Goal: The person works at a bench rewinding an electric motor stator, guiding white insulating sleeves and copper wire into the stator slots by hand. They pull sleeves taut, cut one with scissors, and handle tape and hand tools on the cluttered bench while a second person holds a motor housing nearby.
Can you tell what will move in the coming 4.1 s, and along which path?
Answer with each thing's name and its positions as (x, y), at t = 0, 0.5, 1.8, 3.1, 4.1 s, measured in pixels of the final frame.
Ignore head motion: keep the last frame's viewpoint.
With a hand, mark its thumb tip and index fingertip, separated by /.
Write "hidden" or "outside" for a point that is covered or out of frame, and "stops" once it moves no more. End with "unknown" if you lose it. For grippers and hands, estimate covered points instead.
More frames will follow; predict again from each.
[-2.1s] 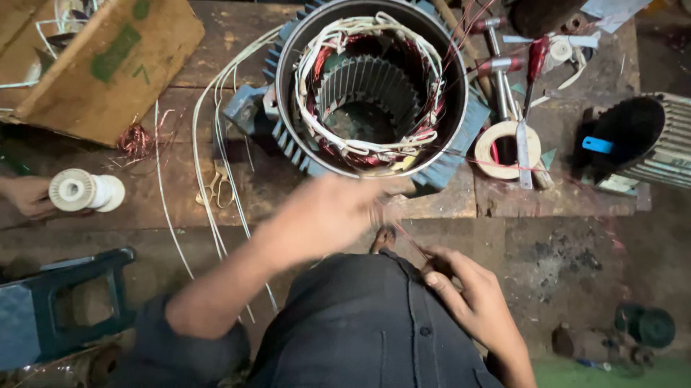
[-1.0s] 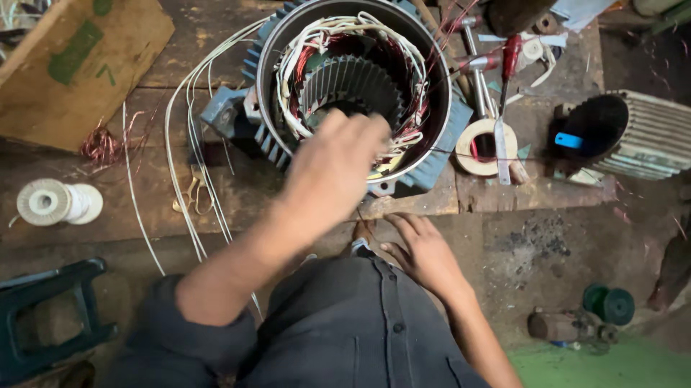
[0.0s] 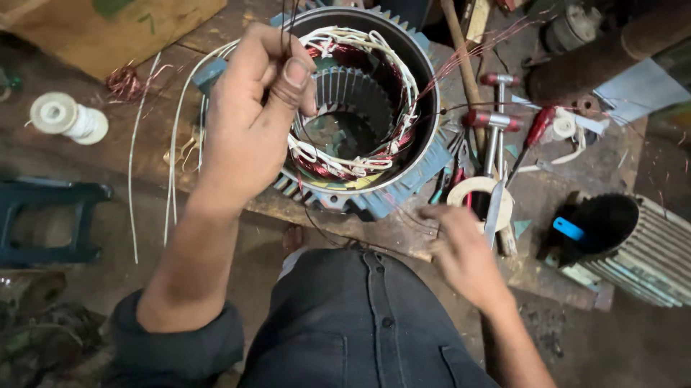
copper lead wire strands: (288, 43) (369, 75) outside outside outside
left hand: (302, 58)/(301, 71) (373, 89)/(367, 83) outside outside outside
right hand: (433, 237)/(430, 218) (391, 90)/(388, 62) outside outside outside

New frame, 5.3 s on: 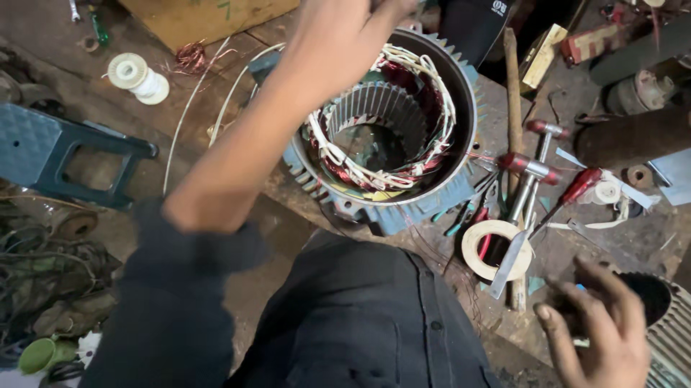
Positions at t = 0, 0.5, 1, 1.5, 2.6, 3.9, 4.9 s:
copper lead wire strands: (337, 226) (316, 204) (311, 197) (300, 208) (319, 190) (377, 231) (412, 226)
left hand: (374, 34)/(361, 23) (325, 205)/(306, 186) (309, 214)/(308, 188) (304, 203)/(314, 184) (312, 210)/(315, 190) (340, 190)/(351, 182) (366, 183)/(361, 173)
right hand: (541, 301)/(561, 281) (420, 308)/(425, 289) (347, 283)/(374, 251) (314, 247)/(330, 206) (508, 159)/(512, 120) (397, 271)/(404, 265) (420, 278)/(419, 278)

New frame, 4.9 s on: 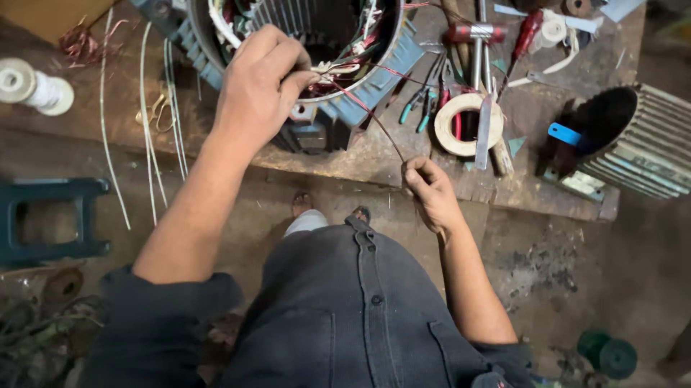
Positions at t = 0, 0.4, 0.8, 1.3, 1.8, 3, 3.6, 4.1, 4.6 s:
white insulating sleeve: (199, 86) (199, 86) (199, 86) (199, 86) (199, 86) (193, 107) (236, 148) (248, 240) (323, 125)
copper lead wire strands: (378, 121) (372, 120) (377, 109) (374, 150) (382, 177) (325, 161) stops
left hand: (310, 78)/(300, 66) (314, 83)/(297, 71) (314, 84)/(297, 72) (301, 91)/(294, 78) (142, 142)/(131, 140) (194, 164)/(191, 168) (102, 249)/(146, 240) (125, 168)/(147, 165) (237, 60)/(238, 52)
right hand: (406, 173)/(405, 175) (405, 160)/(404, 161) (404, 140)/(403, 143) (439, 226)/(442, 225) (440, 253)/(441, 247) (315, 263)/(317, 255) (233, 294)/(261, 244) (317, 274)/(325, 244) (397, 196)/(398, 186)

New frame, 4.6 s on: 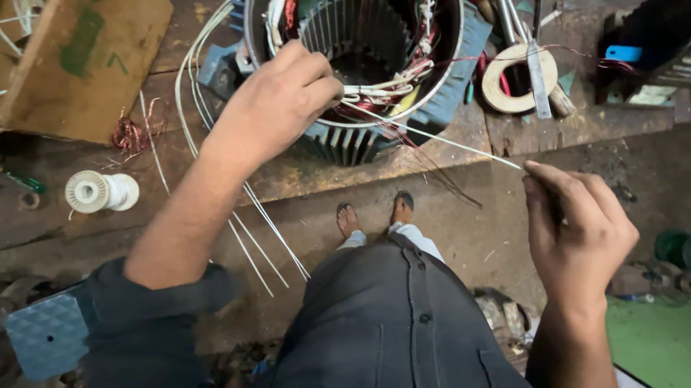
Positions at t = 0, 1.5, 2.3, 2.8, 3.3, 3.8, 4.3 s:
flat steel cutting blade: (538, 82) (538, 82) (523, 133) (467, 140) (462, 135) (462, 123) (478, 121)
white insulating sleeve: (432, 136) (354, 234) (452, 177) (440, 201) (445, 228) (454, 223) hidden
left hand: (328, 102)/(329, 95) (415, 253)/(422, 233) (476, 110)/(469, 113) (451, 119)/(445, 124) (448, 123)/(445, 127) (462, 119)/(457, 119) (658, 215)/(669, 208)
right hand: (532, 179)/(535, 170) (447, 249)/(458, 239) (525, 151)/(533, 142) (483, 156)/(472, 121) (481, 154)/(470, 120) (482, 140)/(470, 108) (579, 162)/(553, 163)

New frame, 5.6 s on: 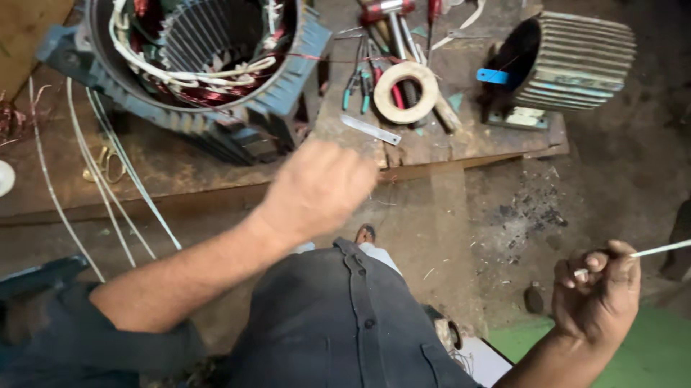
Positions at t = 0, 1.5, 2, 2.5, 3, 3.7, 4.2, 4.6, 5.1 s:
white insulating sleeve: (661, 250) (605, 187) (542, 193) (507, 197) (576, 190) (566, 208) (568, 196) (553, 191) (630, 211)
copper lead wire strands: (324, 172) (370, 167) (348, 209) (291, 161) (289, 148) (415, 213) (449, 221) (274, 148) (335, 178)
left hand: (363, 181)/(360, 177) (450, 212)/(444, 209) (622, 317)/(616, 308) (225, 137)/(235, 105) (273, 148)/(284, 131) (408, 222)/(400, 211) (529, 276)/(526, 269) (479, 239)/(508, 221) (306, 166)/(306, 160)
right hand: (625, 264)/(606, 258) (506, 208)/(490, 210) outside (472, 203)/(470, 195) (531, 205)/(534, 196) (533, 215)/(533, 208) (514, 216)/(516, 207) (510, 214)/(509, 205) (577, 213)/(573, 211)

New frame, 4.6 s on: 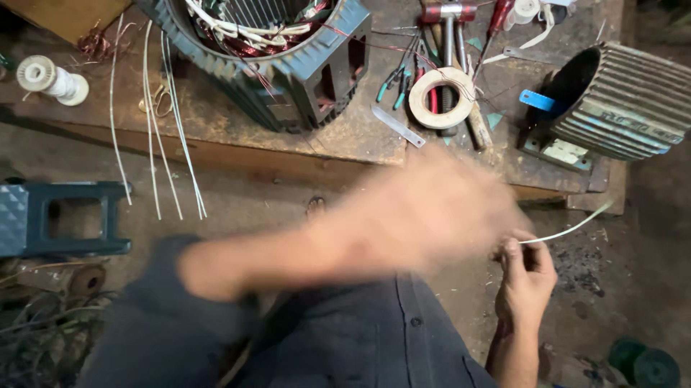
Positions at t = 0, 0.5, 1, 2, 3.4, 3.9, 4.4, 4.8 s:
white insulating sleeve: (566, 231) (645, 271) outside (669, 289) (598, 302) (561, 285) (533, 227) (525, 222)
copper lead wire strands: (270, 92) (331, 147) (424, 185) (446, 196) (434, 204) (375, 169) (419, 172) (312, 102)
left hand: (445, 234)/(477, 223) (313, 132)/(314, 127) (478, 252)/(486, 239) (527, 284)/(524, 273) (503, 278)/(524, 258) (442, 231)/(436, 221) (404, 181)/(400, 166) (372, 159)/(385, 148)
right hand: (513, 243)/(516, 234) (584, 259)/(581, 255) (581, 295)/(596, 292) (544, 289)/(560, 291) (494, 278)/(510, 280) (475, 243)/(477, 236) (441, 190)/(443, 184) (429, 185)/(434, 181)

